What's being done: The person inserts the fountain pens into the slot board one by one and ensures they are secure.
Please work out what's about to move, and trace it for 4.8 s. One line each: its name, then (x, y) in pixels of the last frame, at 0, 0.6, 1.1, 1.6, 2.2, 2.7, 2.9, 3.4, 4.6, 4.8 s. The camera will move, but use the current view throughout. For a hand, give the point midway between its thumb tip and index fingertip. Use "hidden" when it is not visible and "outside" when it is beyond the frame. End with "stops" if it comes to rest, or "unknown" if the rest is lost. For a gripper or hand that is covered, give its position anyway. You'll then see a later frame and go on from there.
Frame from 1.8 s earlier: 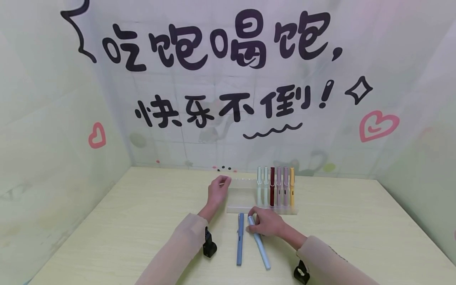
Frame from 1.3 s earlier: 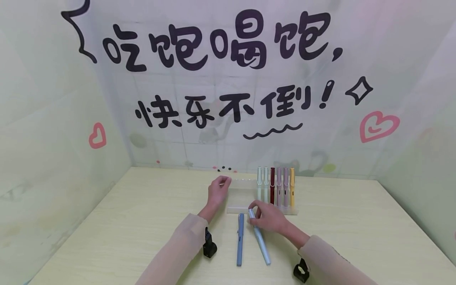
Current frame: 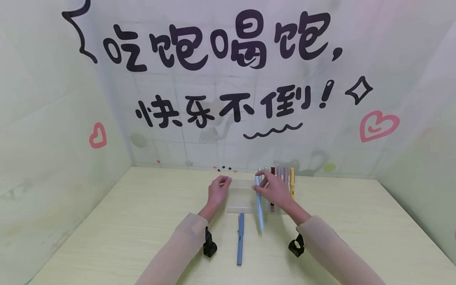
light blue fountain pen: (259, 203) (258, 189) (257, 183) (255, 185) stops
right hand: (248, 181) (250, 169) (250, 164) (247, 167) (245, 172) (246, 172) (245, 173) (247, 173) (245, 186) (244, 196)

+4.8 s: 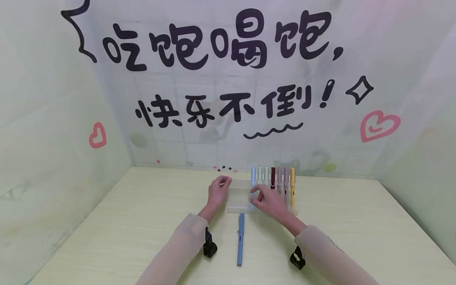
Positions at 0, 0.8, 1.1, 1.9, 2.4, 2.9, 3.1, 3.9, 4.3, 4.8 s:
dark blue fountain pen: (241, 239) (241, 239) (241, 239) (241, 240) (248, 241) (249, 239) (249, 238) (247, 224) (248, 212) (250, 196)
right hand: (244, 196) (237, 211) (236, 213) (232, 220) (236, 220) (237, 217) (237, 215) (238, 200) (240, 190) (243, 176)

